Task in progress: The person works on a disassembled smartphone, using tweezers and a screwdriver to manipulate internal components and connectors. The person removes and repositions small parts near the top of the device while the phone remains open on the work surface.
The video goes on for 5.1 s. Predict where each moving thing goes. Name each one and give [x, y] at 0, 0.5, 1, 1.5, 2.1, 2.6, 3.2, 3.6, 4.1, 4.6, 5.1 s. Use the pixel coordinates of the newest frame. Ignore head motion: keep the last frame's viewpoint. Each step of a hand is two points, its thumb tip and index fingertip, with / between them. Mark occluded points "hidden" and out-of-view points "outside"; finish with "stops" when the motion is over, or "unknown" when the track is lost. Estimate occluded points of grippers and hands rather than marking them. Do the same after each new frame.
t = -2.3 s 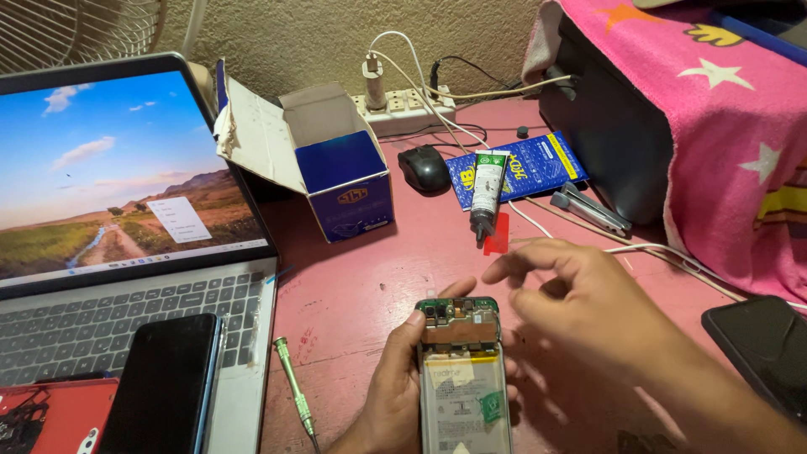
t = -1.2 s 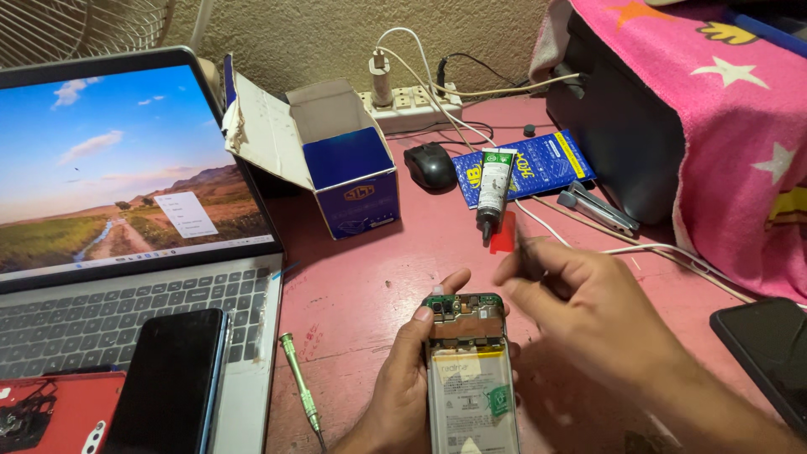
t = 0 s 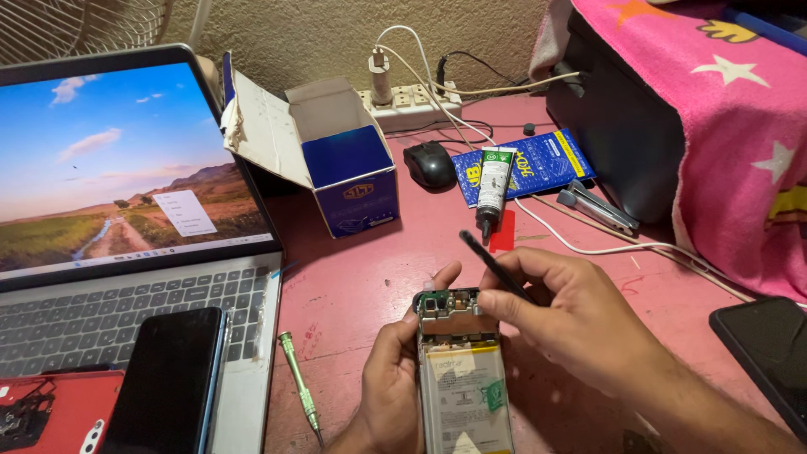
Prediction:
opened smartphone with exposed battery: [464, 381] [467, 381] [474, 382] [470, 381] [469, 382] [484, 390] [480, 388] [457, 368] [459, 365] stops
black tweezers: [502, 274] [504, 277] [514, 272] [534, 267] [514, 280] [503, 281] [508, 289] [501, 291] [498, 286] [500, 285] [502, 278]
left hand: [412, 319]/[460, 269] [420, 318]/[465, 273] [439, 316]/[492, 308] [434, 320]/[461, 276] [455, 318]/[474, 285] [475, 330]/[478, 280] [474, 329]/[474, 288] [444, 311]/[434, 270] [444, 316]/[426, 264] [443, 312]/[429, 264] [446, 313]/[450, 280]
right hand: [483, 301]/[485, 295] [486, 303]/[483, 304] [485, 297]/[492, 293] [514, 276]/[507, 287] [497, 307]/[496, 306] [479, 303]/[477, 307] [493, 298]/[480, 312] [492, 321]/[471, 306] [482, 323]/[468, 309] [475, 316]/[469, 305] [474, 306]/[468, 305]

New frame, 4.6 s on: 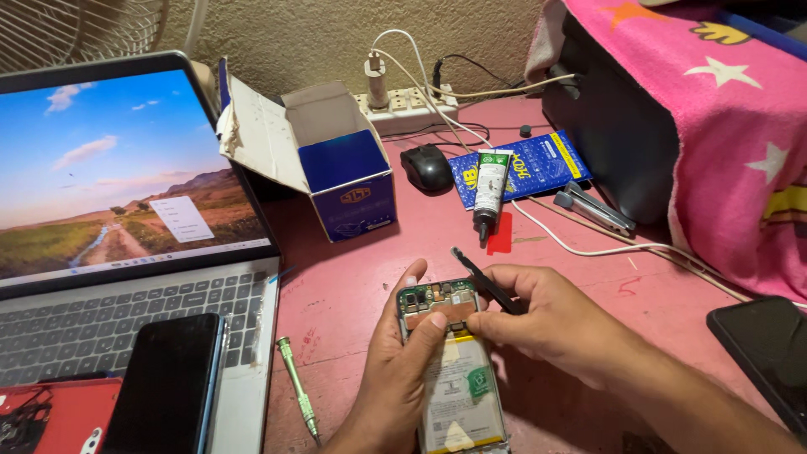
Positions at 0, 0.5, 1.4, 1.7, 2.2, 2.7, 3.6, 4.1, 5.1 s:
opened smartphone with exposed battery: [454, 367] [456, 365] [446, 376] [453, 374] [440, 380] [431, 388] [434, 386] [435, 385] [449, 377]
black tweezers: [493, 289] [495, 282] [489, 289] [489, 292] [486, 296] [482, 303] [483, 301] [485, 300] [493, 292]
left hand: [436, 317]/[423, 269] [439, 318]/[444, 284] [453, 338]/[439, 277] [454, 335]/[430, 264] [451, 338]/[443, 311] [445, 346]/[440, 316] [445, 344]/[415, 280] [449, 344]/[426, 274] [450, 338]/[428, 270]
right hand: [468, 320]/[463, 310] [467, 311]/[462, 309] [473, 327]/[462, 315] [469, 329]/[454, 314] [475, 319]/[453, 316] [465, 328]/[459, 340] [468, 326]/[459, 333] [473, 325]/[455, 327] [482, 319]/[460, 311]

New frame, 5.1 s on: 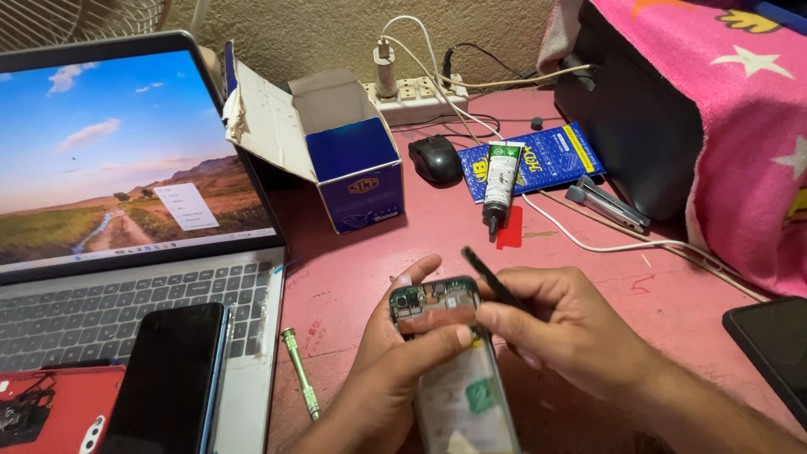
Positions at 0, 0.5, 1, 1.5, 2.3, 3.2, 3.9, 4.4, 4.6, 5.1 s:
opened smartphone with exposed battery: [454, 373] [454, 360] [454, 354] [466, 370] [473, 378] [448, 332] [473, 338] [478, 339] [484, 341] [486, 334]
black tweezers: [499, 289] [501, 273] [497, 274] [503, 279] [502, 280] [489, 253] [518, 288] stops
left hand: [455, 334]/[433, 266] [446, 312]/[457, 298] [441, 307]/[454, 294] [456, 323]/[472, 313] [461, 332]/[478, 321] [410, 306]/[385, 262] [427, 340]/[401, 300] [435, 360]/[438, 320] [459, 376]/[445, 346] [489, 390]/[486, 336]
right hand: [488, 316]/[465, 307] [482, 304]/[468, 295] [475, 300]/[467, 287] [484, 323]/[474, 274] [483, 332]/[476, 303] [468, 352]/[462, 279] [496, 387]/[454, 299] [509, 397]/[484, 316] [503, 398]/[475, 319] [465, 352]/[448, 297]

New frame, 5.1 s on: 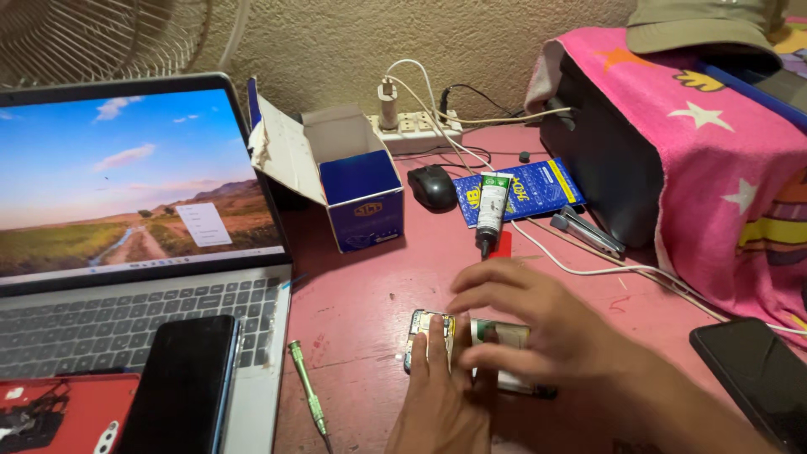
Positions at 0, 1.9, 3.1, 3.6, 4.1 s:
red phone back cover: [57, 415] [445, 421] [499, 433] stops
small black speaker module: hidden [431, 414] [487, 432] stops
left hand: [484, 405]/[482, 353] [457, 346]/[437, 334] [446, 381]/[450, 321] [444, 385]/[446, 322] [449, 379]/[454, 319]
right hand: [467, 362]/[452, 311] outside/[482, 369] [598, 366]/[583, 353] [594, 360]/[584, 356] outside

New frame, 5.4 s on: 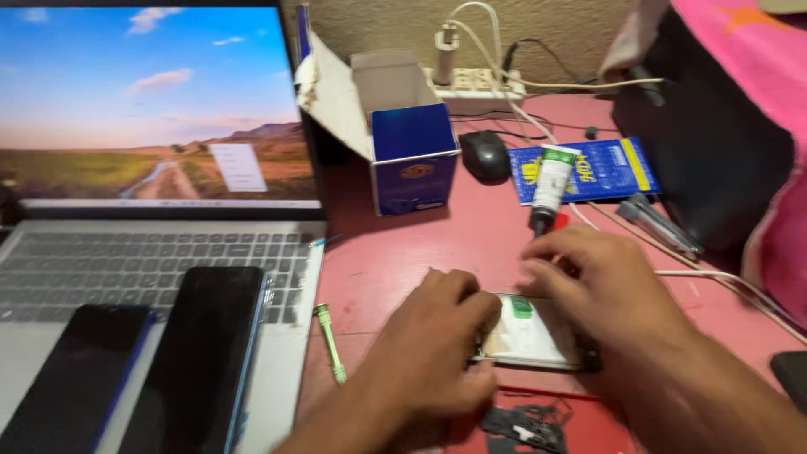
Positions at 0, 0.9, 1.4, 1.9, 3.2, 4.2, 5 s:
opened smartphone with exposed battery: [523, 332] [517, 329] [509, 341] [518, 327] stops
green precision screwdriver: [333, 351] [318, 348] [533, 233] [592, 223] [541, 408] [531, 346] [570, 375]
small black speaker module: [532, 435] [532, 435] [532, 435] [531, 443] [448, 334] [490, 357] [494, 363]
left hand: [483, 366]/[481, 322] [500, 379]/[488, 309] [482, 358]/[474, 283] [540, 453]/[530, 407] [448, 331]/[445, 313] [480, 365]/[476, 299] [478, 372]/[469, 323]
right hand: [525, 268]/[523, 253] [310, 309]/[342, 292] [531, 215]/[511, 176] [588, 234]/[562, 208] [528, 430]/[517, 425] [503, 381]/[488, 354] [508, 334]/[501, 351]

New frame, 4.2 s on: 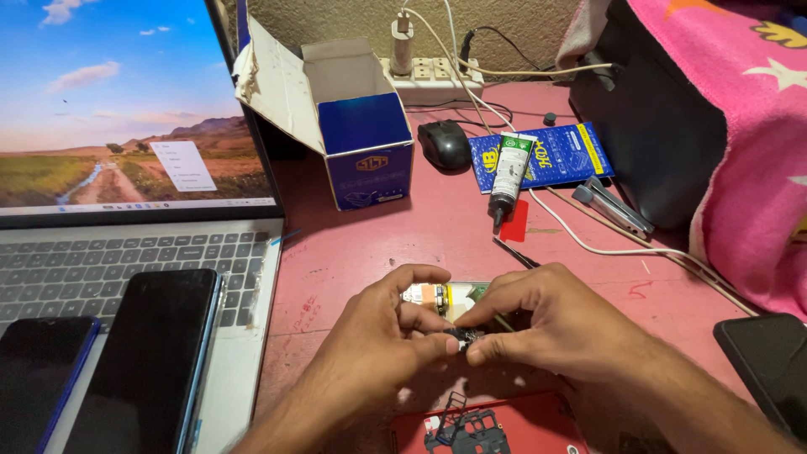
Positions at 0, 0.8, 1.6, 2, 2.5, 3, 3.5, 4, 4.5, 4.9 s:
green precision screwdriver: [502, 323] [541, 350] [488, 340] [507, 348] [557, 345] [527, 335] [493, 323] [489, 305] [512, 324] [497, 290]
small black speaker module: [463, 337] [468, 343] [431, 296] [426, 283] [466, 319] [465, 336] [463, 333] [465, 335] stops
left hand: [452, 345]/[447, 280] [450, 352]/[442, 305] [418, 305]/[418, 283] [413, 295]/[412, 272] [449, 329]/[456, 308] [458, 341]/[447, 272] [448, 323]/[432, 278] [449, 327]/[440, 293] [451, 329]/[440, 290] [440, 332]/[442, 298]
right hand: [475, 360]/[461, 334] [481, 314]/[475, 331] [495, 379]/[489, 384] [487, 376]/[482, 362] [508, 308]/[496, 297] [484, 339]/[469, 323] [475, 337]/[470, 315] [480, 319]/[478, 296] [482, 337]/[474, 323] [484, 305]/[486, 290]

